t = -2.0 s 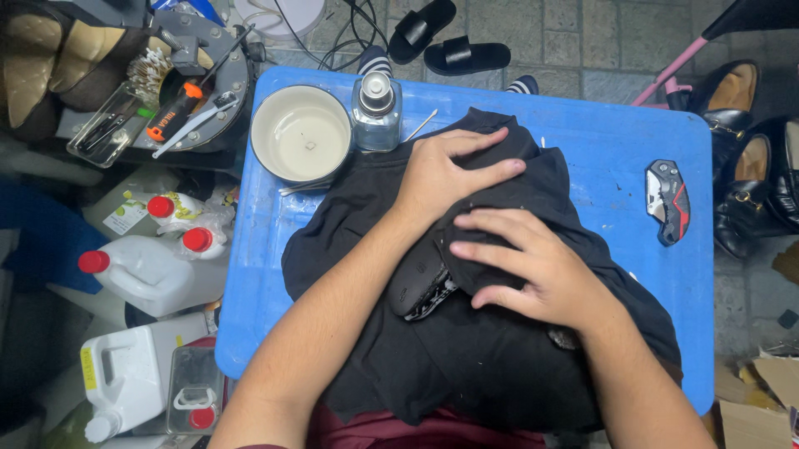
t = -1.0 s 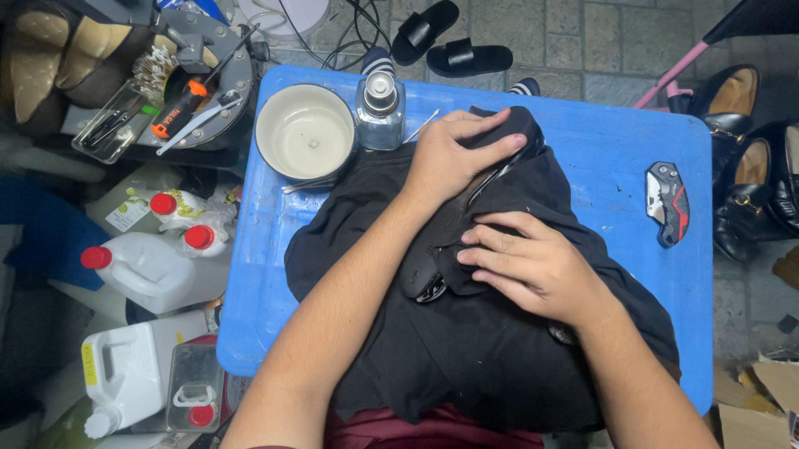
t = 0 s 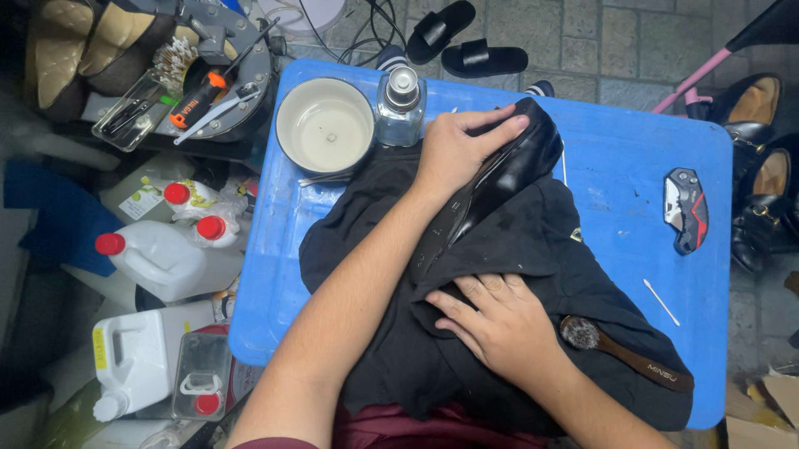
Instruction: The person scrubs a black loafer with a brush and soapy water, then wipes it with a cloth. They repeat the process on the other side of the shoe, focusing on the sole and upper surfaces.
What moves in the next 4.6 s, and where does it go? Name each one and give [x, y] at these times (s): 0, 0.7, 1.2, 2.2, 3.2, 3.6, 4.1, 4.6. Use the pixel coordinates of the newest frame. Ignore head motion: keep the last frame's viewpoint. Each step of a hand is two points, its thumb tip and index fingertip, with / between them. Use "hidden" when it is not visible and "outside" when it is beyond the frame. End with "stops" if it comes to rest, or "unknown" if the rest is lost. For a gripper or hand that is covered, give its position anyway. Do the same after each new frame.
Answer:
black T-shirt cloth: [499, 262] [499, 262] [534, 279] [481, 317] [485, 299] stops
wooden-handled shoe brush: [624, 354] [624, 354] [624, 354] [624, 354] [622, 343] [623, 357] [474, 338] [469, 338]
right hand: [438, 325]/[432, 289] [457, 305]/[447, 280] [427, 296]/[424, 290] [472, 271]/[481, 256] [616, 359]/[623, 322] [608, 370]/[620, 342] [507, 344]/[531, 320] [605, 271]/[643, 248]

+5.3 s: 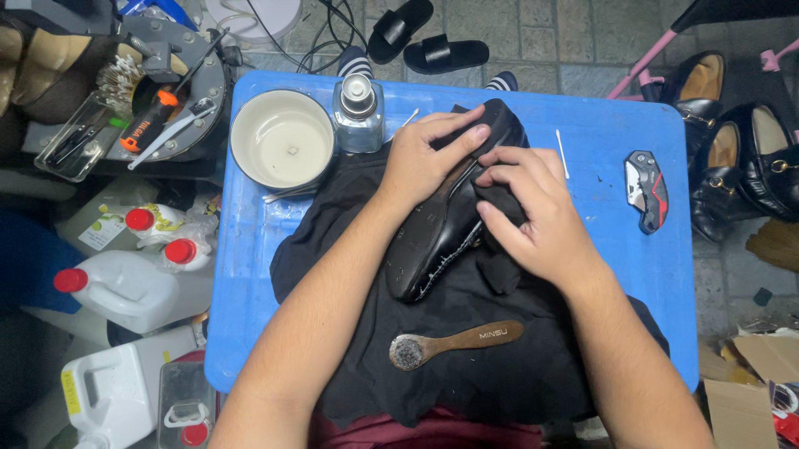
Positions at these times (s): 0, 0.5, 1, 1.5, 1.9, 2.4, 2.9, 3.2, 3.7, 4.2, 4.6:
right hand: [491, 205]/[492, 182] [492, 183]/[488, 163] [483, 188]/[483, 168] [484, 188]/[483, 169] [516, 210]/[508, 198] [508, 225]/[498, 203] [494, 242]/[479, 227] [467, 255]/[466, 240] [456, 270]/[444, 256] [461, 253]/[456, 239] [457, 275]/[443, 262]

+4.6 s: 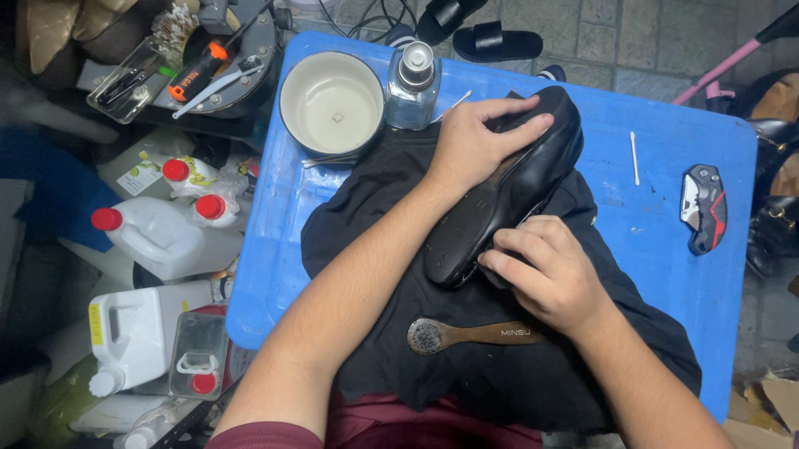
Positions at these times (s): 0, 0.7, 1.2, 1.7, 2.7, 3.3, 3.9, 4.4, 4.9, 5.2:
black leather loafer with gold buckle: [503, 187] [512, 181] [520, 168] stops
black T-shirt cloth: [492, 299] [499, 293] [474, 295] [488, 296] [493, 297] stops
left hand: [546, 124]/[537, 101] [543, 111]/[526, 89] [536, 92]/[519, 77] [543, 100]/[525, 79] [546, 100]/[528, 85] [549, 102]/[531, 87] [550, 101]/[530, 83] [545, 100]/[526, 85] stops
right hand: [495, 268]/[484, 253] [541, 217]/[558, 210] [485, 299]/[489, 284] [495, 276]/[505, 267] [517, 252]/[534, 255] [503, 271]/[523, 274] [506, 263]/[526, 268] [548, 230]/[561, 232] [519, 262]/[537, 256] [526, 259]/[530, 247]

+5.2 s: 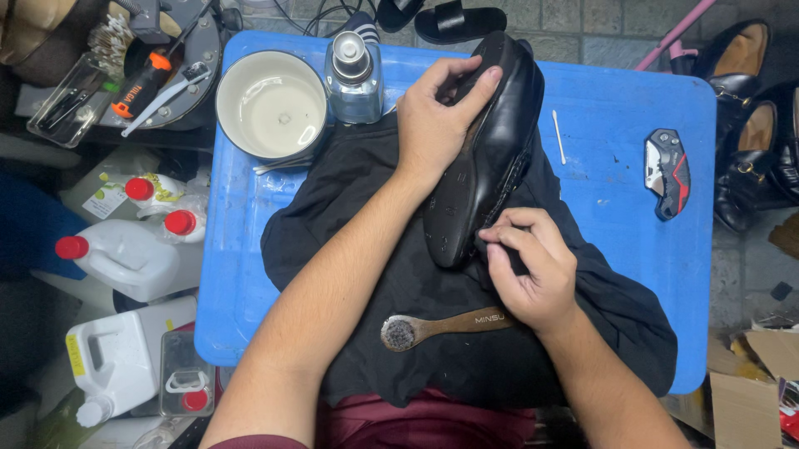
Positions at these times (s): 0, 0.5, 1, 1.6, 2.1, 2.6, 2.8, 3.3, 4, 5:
black leather loafer with gold buckle: [484, 152] [486, 154] [479, 161] [468, 181] [469, 179] [463, 180] [472, 169] [480, 167] [488, 176] [433, 216]
black T-shirt cloth: [464, 281] [466, 283] [466, 279] [462, 280] [465, 280] [461, 280] [467, 271] [535, 258] [479, 272] [479, 272]
wooden-handled shoe brush: [448, 324] [448, 324] [448, 324] [448, 324] [448, 324] [448, 324] [448, 324] [448, 324] [448, 324] [472, 332]
left hand: [495, 75]/[479, 64] [502, 79]/[482, 63] [509, 92]/[492, 69] [518, 126]/[502, 99] [517, 119]/[498, 99] [519, 123]/[496, 93] [495, 93]/[492, 84] [446, 71]/[510, 66] [329, 118]/[392, 104] [392, 196]/[396, 183]
right hand: [492, 241]/[494, 229] [487, 251]/[490, 239] [546, 190]/[541, 176] [489, 235]/[490, 220] [492, 231]/[490, 215] [536, 180]/[535, 170] [646, 156]/[644, 151] [681, 210]/[669, 196] [650, 149]/[560, 145] [507, 349]/[501, 320]

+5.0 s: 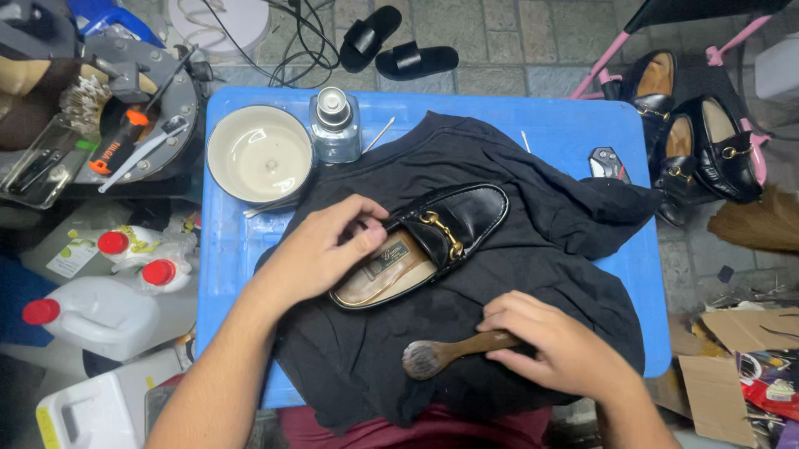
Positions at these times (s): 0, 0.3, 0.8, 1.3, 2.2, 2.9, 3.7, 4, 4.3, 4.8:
black leather loafer with gold buckle: [422, 244] [432, 253] [412, 269] [420, 263] [427, 255] [430, 249] [427, 250] [429, 248] [425, 242] [423, 238]
wooden-handled shoe brush: [467, 348] [527, 234] [294, 185] [318, 166] [466, 195] [541, 242] [526, 238] [519, 229] [547, 216] [574, 171]
left hand: [385, 230]/[386, 218] [397, 241]/[396, 225] [395, 253]/[398, 225] [395, 256]/[396, 218] [392, 265]/[397, 227] [387, 268]/[396, 221] [381, 248]/[394, 222] [379, 243]/[394, 221] [376, 235]/[390, 219] [368, 239]/[387, 221]
right hand: [501, 362]/[492, 335] [540, 268]/[539, 226] [312, 204]/[306, 167] [344, 188]/[355, 162] [502, 226]/[494, 185] [535, 267]/[543, 253] [524, 254]/[531, 238] [524, 250]/[530, 230] [546, 240]/[553, 213] [505, 221]/[544, 184]

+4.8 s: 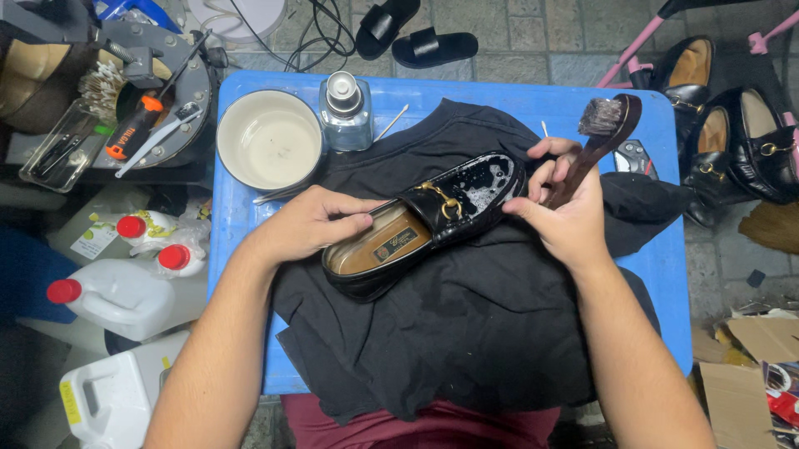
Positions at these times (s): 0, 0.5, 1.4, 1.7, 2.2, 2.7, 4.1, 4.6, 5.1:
black leather loafer with gold buckle: [424, 224] [432, 241] [430, 245] [432, 246] [424, 225] [419, 224] stops
wooden-handled shoe brush: [587, 156] [531, 202] [473, 223] [488, 210] [497, 208] [488, 223] [496, 244] [536, 197] [536, 190]
left hand: [367, 225]/[387, 206] [388, 246]/[398, 215] [397, 257]/[401, 201] [394, 252]/[395, 194] [389, 240]/[393, 201] [388, 239]/[393, 197] [380, 223]/[393, 201] stops
right hand: [510, 208]/[553, 169] [548, 227]/[557, 197] [500, 241]/[491, 213] [511, 230]/[506, 203] [508, 238]/[509, 213] [501, 240]/[498, 214] [517, 251]/[518, 237] [534, 212]/[536, 189] [548, 209]/[545, 187]

